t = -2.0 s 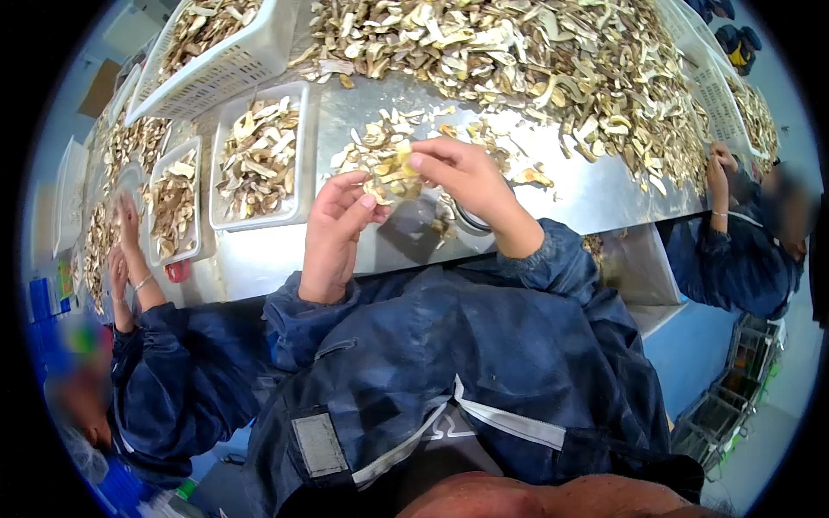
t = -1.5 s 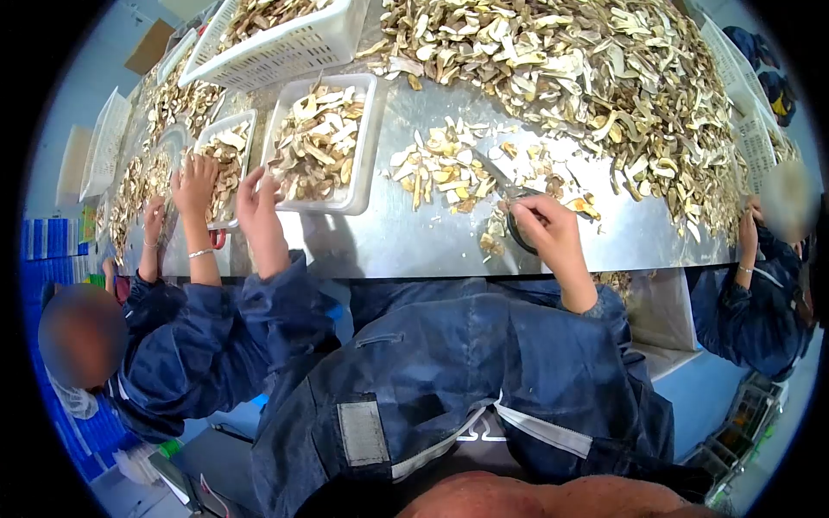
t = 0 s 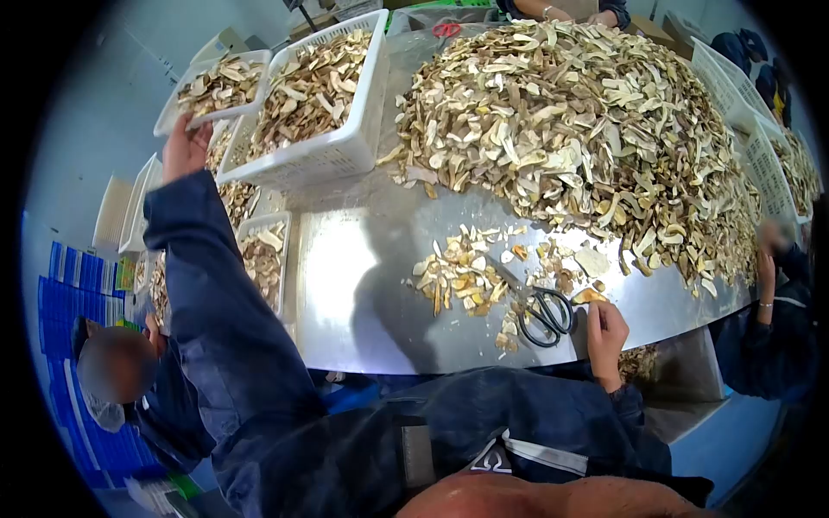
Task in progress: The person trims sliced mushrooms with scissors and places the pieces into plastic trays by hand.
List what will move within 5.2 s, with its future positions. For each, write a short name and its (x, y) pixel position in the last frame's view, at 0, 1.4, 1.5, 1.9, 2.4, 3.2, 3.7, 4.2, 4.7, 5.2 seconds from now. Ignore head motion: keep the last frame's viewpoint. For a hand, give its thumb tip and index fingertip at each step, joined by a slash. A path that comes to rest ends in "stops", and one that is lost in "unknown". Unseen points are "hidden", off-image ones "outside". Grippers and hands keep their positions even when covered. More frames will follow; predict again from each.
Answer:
white plastic tray: (215, 93) (350, 282) (349, 284) (360, 277) stops
black-handled scissors: (528, 299) (531, 305) (531, 307) (525, 302) (655, 309) (646, 307) (639, 312) (577, 331) (547, 342) (549, 339)
broad white mushroom slice: (592, 260) (592, 260) (592, 260) (592, 260) (592, 260) (552, 283) (519, 296) (504, 294) (507, 294) (501, 297)
left hand: (194, 117)/(197, 116) (318, 337)/(325, 326) (319, 334)/(327, 325) (342, 359)/(317, 343) (574, 297)/(583, 277) (568, 293)/(573, 281) (539, 311)/(545, 298) (518, 312)/(514, 301) (517, 308)/(520, 291) (513, 310)/(517, 294)
right hand: (592, 309)/(594, 309) (567, 328)/(575, 310) (563, 331)/(569, 311) (552, 325)/(548, 297) (636, 317)/(648, 298) (632, 317)/(644, 297) (623, 325)/(632, 300) (569, 354)/(582, 324) (552, 365)/(561, 334) (549, 361)/(556, 332)

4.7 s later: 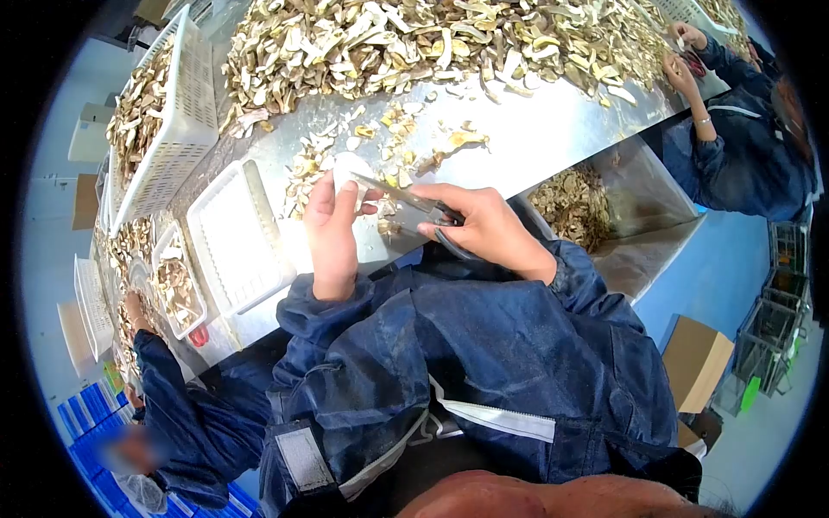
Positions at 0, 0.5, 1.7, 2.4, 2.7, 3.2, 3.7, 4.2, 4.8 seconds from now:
black-handled scissors: (420, 206) (422, 202) (474, 159) (501, 147) (502, 148) (500, 147) (501, 147) (403, 198) (395, 207)
broad white mushroom slice: (351, 176) (347, 183) (339, 186) (408, 130) (408, 129) (397, 134) (378, 135) (335, 193) (342, 210)
small white mushroom piece: hidden hidden hidden hidden hidden (413, 133) (397, 141) (355, 186) (355, 189)
left hand: (351, 183)/(353, 165) (348, 187)/(353, 170) (320, 180)/(337, 161) (422, 137)/(408, 122) (420, 137)/(409, 119) (409, 139)/(399, 123) (394, 137)/(391, 128) (330, 180)/(341, 169) (341, 190)/(336, 176)
right hand: (425, 227)/(420, 189) (421, 224)/(416, 189) (460, 173)/(467, 145) (488, 154)/(493, 131) (489, 156)/(492, 132) (489, 156)/(491, 131) (490, 156)/(493, 132) (406, 226)/(408, 180) (393, 229)/(394, 197)

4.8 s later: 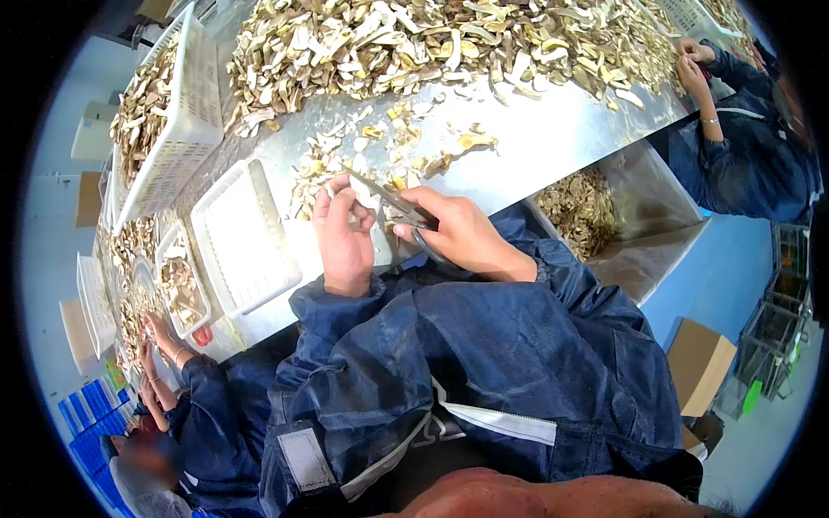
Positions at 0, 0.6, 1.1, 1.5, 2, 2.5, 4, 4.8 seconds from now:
black-handled scissors: (404, 210) (509, 142) (520, 139) (324, 254) (291, 280) (286, 285) (289, 300) (292, 288)
broad white mushroom slice: (350, 211) (292, 230) (264, 239) (246, 245) stops
small white mushroom piece: (363, 190) (295, 218) (256, 247) (233, 266) stops
small heap of pale mushroom scraps: (321, 166) (321, 166) (321, 166) (321, 166) (313, 184) (336, 184) (325, 167) (346, 156)
left hand: (349, 192)/(344, 177) (267, 218)/(280, 206) (224, 237)/(210, 231) (322, 251)/(340, 225) (299, 283)/(302, 268) (297, 299)/(302, 283) (291, 298)/(302, 282) (287, 276)/(298, 267)
right hand: (402, 231)/(403, 199) (495, 145)/(496, 133) (503, 143)/(504, 127) (334, 281)/(324, 248) (274, 238)/(261, 218) (259, 211)/(251, 199) (328, 253)/(309, 222) (405, 187)/(403, 171)

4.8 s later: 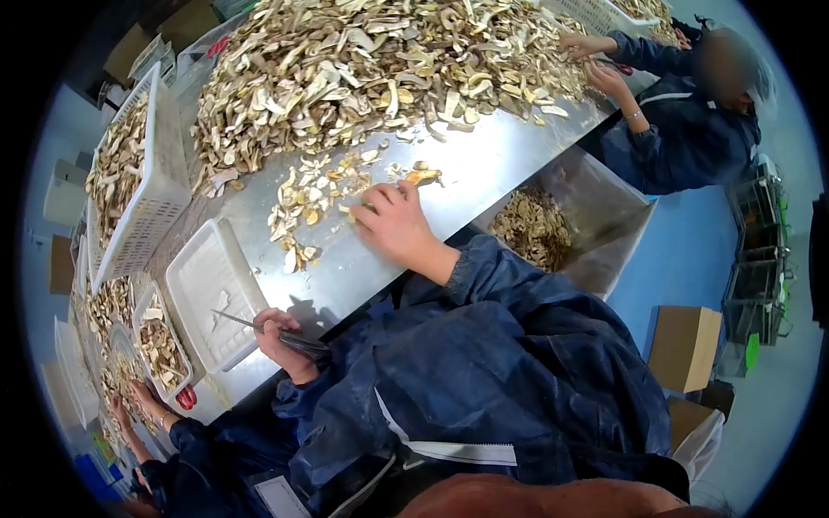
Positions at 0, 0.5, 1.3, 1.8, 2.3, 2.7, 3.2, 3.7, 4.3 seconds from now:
black-handled scissors: (271, 333) (281, 316) (285, 309) (286, 311) (278, 318) (276, 339) (274, 335) (277, 330) (277, 328)
orange-brown mushroom trimmings: (412, 179) (534, 170) hidden hidden hidden hidden hidden hidden hidden
small heap of pale mushroom scraps: (310, 201) (310, 201) (310, 201) (310, 201) (310, 201) (310, 201) (336, 188) (346, 190) (466, 166)
small brown-capped mushroom piece: hidden hidden (366, 152) (318, 177) (186, 295) (233, 308) stops
left hand: (265, 320)/(274, 313) (282, 304)/(285, 297) (291, 300)/(292, 296) (291, 301)/(290, 298) (281, 306)/(280, 297) (281, 330)/(279, 318) (278, 326)/(279, 314) (278, 320)/(279, 309) (278, 316)/(280, 307)
right hand: (363, 226)/(359, 211) (509, 174)/(515, 163) (369, 151)/(363, 148) (327, 189)/(311, 182) (183, 303)/(174, 295) (253, 284)/(243, 264) (282, 220)/(279, 204) (317, 225)/(316, 193) (438, 183)/(443, 162)

